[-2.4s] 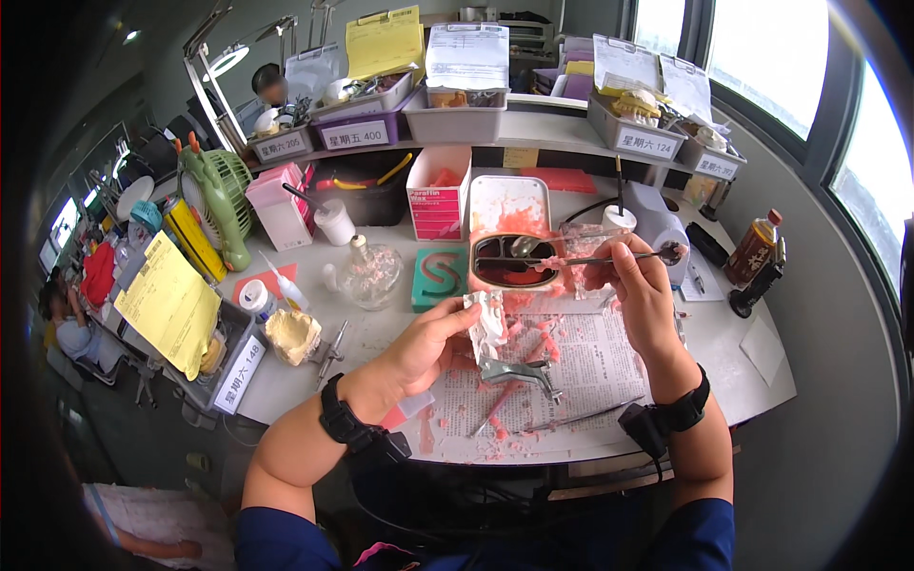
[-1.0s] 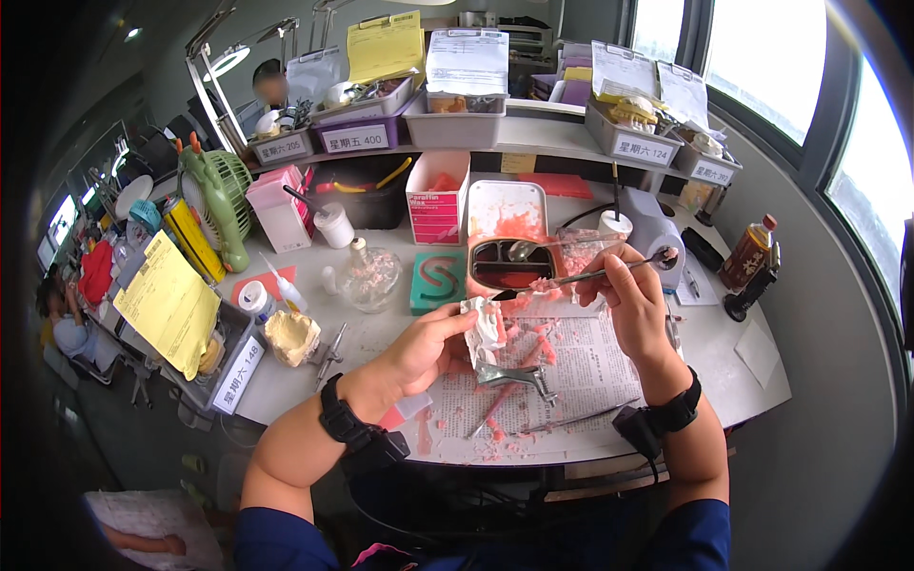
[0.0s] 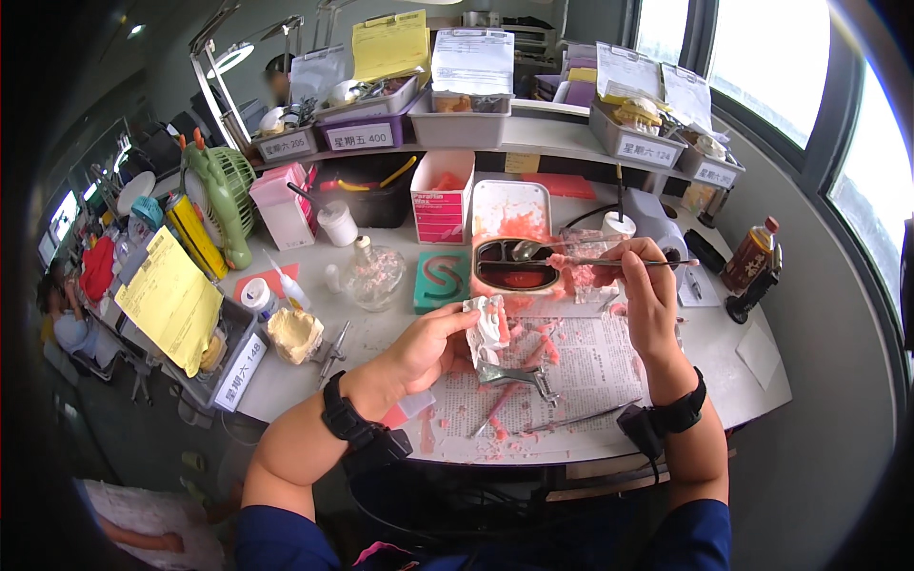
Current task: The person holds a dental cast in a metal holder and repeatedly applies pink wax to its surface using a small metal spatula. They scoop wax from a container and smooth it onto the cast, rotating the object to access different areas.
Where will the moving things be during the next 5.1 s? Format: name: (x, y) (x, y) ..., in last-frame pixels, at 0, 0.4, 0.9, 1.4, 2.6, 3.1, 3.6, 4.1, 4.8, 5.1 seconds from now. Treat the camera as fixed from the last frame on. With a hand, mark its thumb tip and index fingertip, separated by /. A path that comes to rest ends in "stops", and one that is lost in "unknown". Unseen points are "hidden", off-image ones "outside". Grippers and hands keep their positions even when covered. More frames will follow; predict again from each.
white dental cast in metal articulator: (488, 343) (487, 344) (485, 343) (485, 343) (487, 344) (493, 352) (505, 370) stops
double-ended metal wax spatula: (597, 263) (583, 286) (585, 290) (586, 267) (590, 276) (605, 270) (618, 268) stops
left hand: (478, 308)/(505, 307) (475, 309)/(502, 308) (475, 309)/(503, 309) (473, 311)/(502, 309) (478, 311)/(503, 310) (485, 319)/(504, 316) (501, 342)/(513, 332) (504, 357)/(509, 327) (511, 367)/(510, 324) (512, 362)/(511, 323)
right hand: (625, 252)/(606, 259) (609, 269)/(587, 283) (610, 274)/(590, 287) (608, 261)/(594, 265) (620, 265)/(604, 268) (623, 254)/(609, 270) (634, 250)/(620, 265) stops

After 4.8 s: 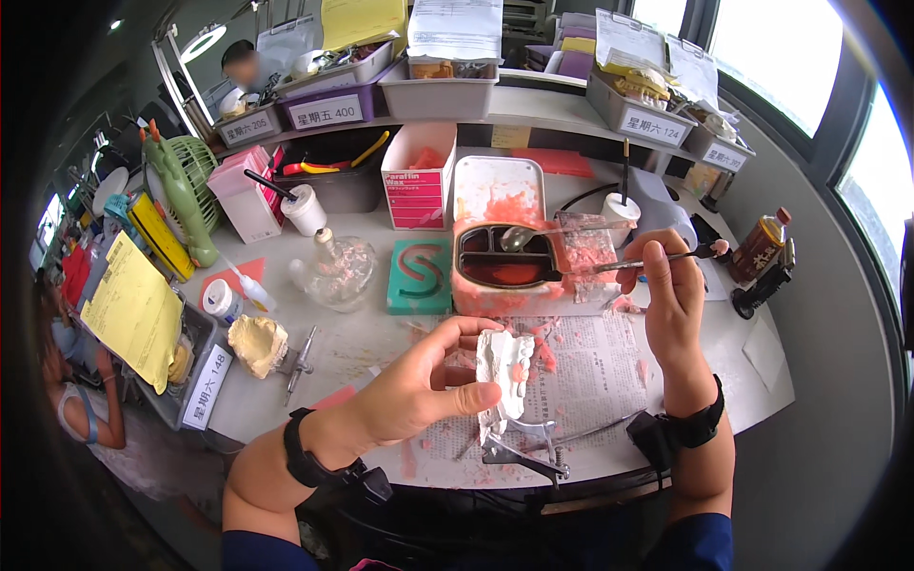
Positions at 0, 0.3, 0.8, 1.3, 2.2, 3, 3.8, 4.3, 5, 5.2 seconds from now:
white dental cast in metal articulator: (503, 393) (502, 391) (500, 388) (497, 376) (490, 360) (488, 354) (483, 365) stops
double-ended metal wax spatula: (634, 263) (633, 264) (633, 265) (628, 263) (594, 263) (593, 260) (610, 308) (610, 308) (579, 288) (588, 292)
left hand: (503, 394)/(500, 331) (503, 387)/(501, 329) (497, 377)/(494, 327) (501, 415)/(506, 335) (482, 406)/(505, 317) (490, 410)/(496, 303) (499, 416)/(492, 312) (500, 420)/(493, 312) (495, 424)/(489, 312) (496, 426)/(494, 316)
right hand: (653, 241)/(629, 256) (652, 242)/(628, 257) (653, 243)/(627, 261) (649, 243)/(622, 259) (625, 244)/(596, 258) (624, 238)/(596, 254) (672, 258)/(633, 293) (675, 260)/(633, 297) (590, 313)/(582, 303) (597, 314)/(594, 303)

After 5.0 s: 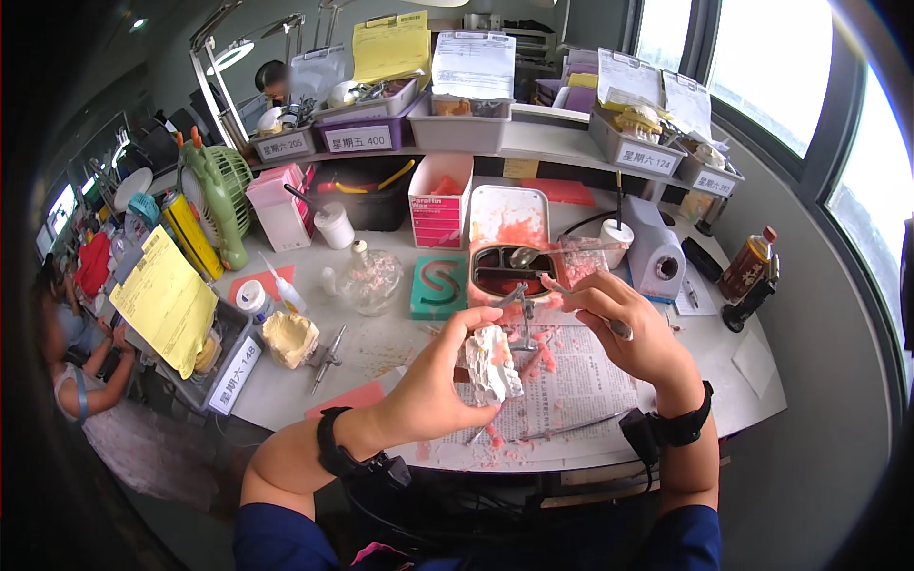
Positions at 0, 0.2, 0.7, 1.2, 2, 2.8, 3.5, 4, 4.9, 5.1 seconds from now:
white dental cast in metal articulator: (494, 360) (497, 361) (474, 377) stops
double-ended metal wax spatula: (574, 295) (581, 298) (587, 276) (587, 276) (564, 334) (587, 290) (583, 287) (566, 325) (582, 275) (570, 309)
left hand: (501, 409)/(499, 313) (502, 411)/(503, 316) (475, 426)/(483, 342) (477, 433)/(479, 349) (476, 426)/(479, 348) (474, 432)/(477, 348) (468, 435)/(477, 360) stops
right hand: (584, 317)/(576, 308) (589, 317)/(586, 306) (608, 264)/(594, 276) (616, 259)/(599, 272) (610, 292)/(587, 320) (632, 266)/(605, 285) (626, 264)/(604, 278) (609, 286)/(589, 311) (628, 260)/(605, 270) (620, 276)/(596, 295)

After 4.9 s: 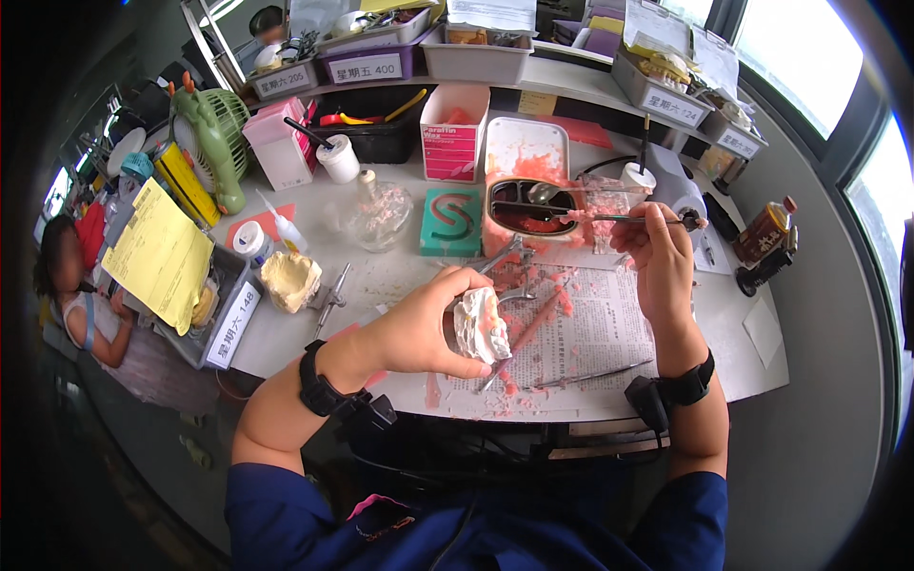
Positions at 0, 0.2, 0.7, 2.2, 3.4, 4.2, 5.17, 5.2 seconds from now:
double-ended metal wax spatula: (606, 217) (595, 251) (589, 275) (599, 224) (598, 283) (608, 300) (612, 222) (608, 222)
right hand: (655, 206)/(630, 214) (650, 221)/(622, 238) (640, 239)/(616, 264) (633, 212)/(614, 220) (641, 257)/(614, 279) (647, 291)/(627, 293) (648, 213)/(626, 222) (644, 211)/(622, 221)

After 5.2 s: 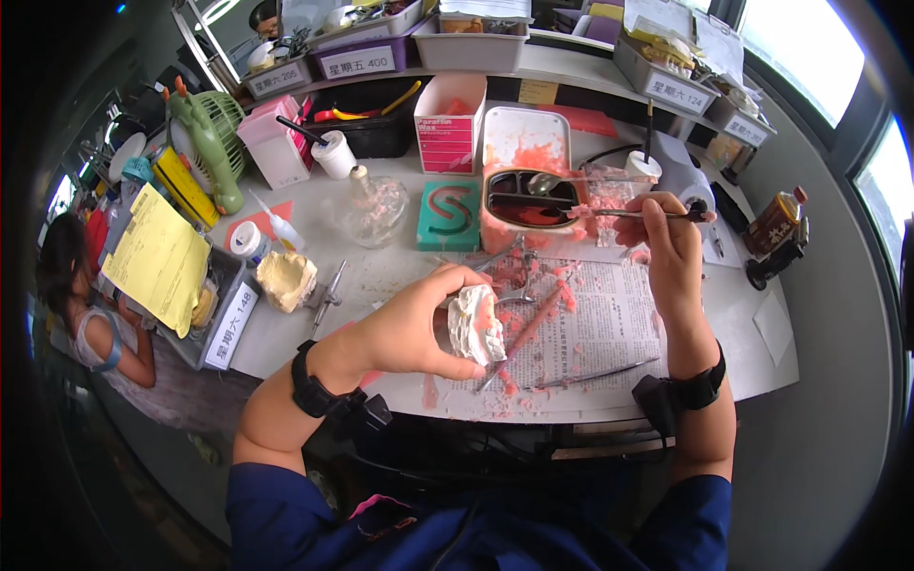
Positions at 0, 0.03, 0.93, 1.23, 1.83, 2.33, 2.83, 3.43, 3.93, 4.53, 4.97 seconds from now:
double-ended metal wax spatula: (614, 213) (610, 213) (594, 265) (595, 264) (611, 239) (597, 269) (618, 229) (593, 255) (594, 270) (603, 308) (605, 315)
right hand: (652, 203)/(628, 213) (647, 201)/(624, 211) (643, 231)/(613, 254) (643, 232)/(615, 253) (665, 225)/(638, 228) (644, 249)/(620, 259) (665, 215)/(637, 224) (652, 226)/(623, 242) (645, 245)/(620, 256) (646, 302)/(626, 305) (651, 307)/(630, 313)

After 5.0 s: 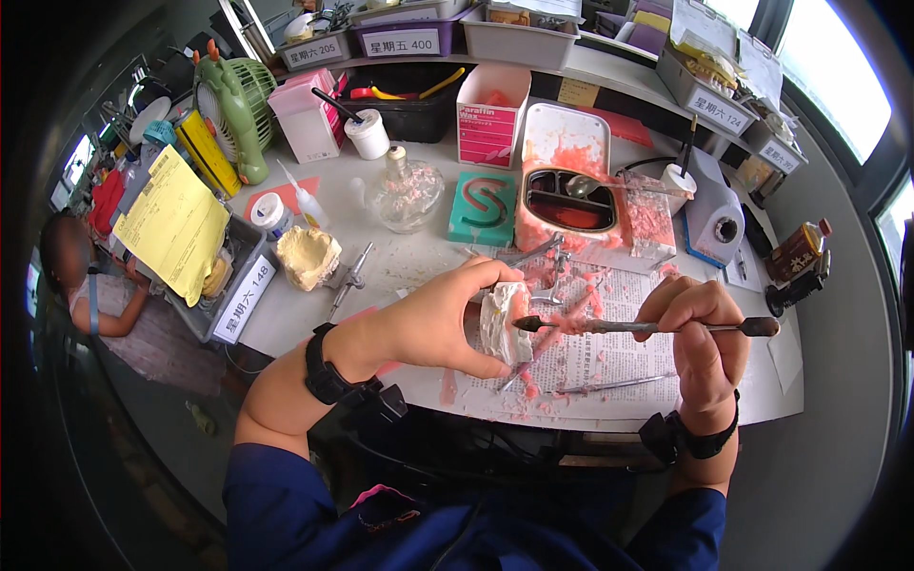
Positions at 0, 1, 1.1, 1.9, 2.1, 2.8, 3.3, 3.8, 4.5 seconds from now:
double-ended metal wax spatula: (643, 327) (662, 221) (652, 238) (616, 271) (616, 269) (653, 218) (620, 267) (624, 269) (769, 231)
right hand: (690, 325)/(666, 328) (714, 213)/(689, 220) (706, 223)/(680, 232) (667, 238)/(641, 255) (666, 237)/(642, 253) (701, 213)/(679, 215) (672, 237)/(645, 252) (677, 239)/(649, 253) (786, 216)/(778, 228)

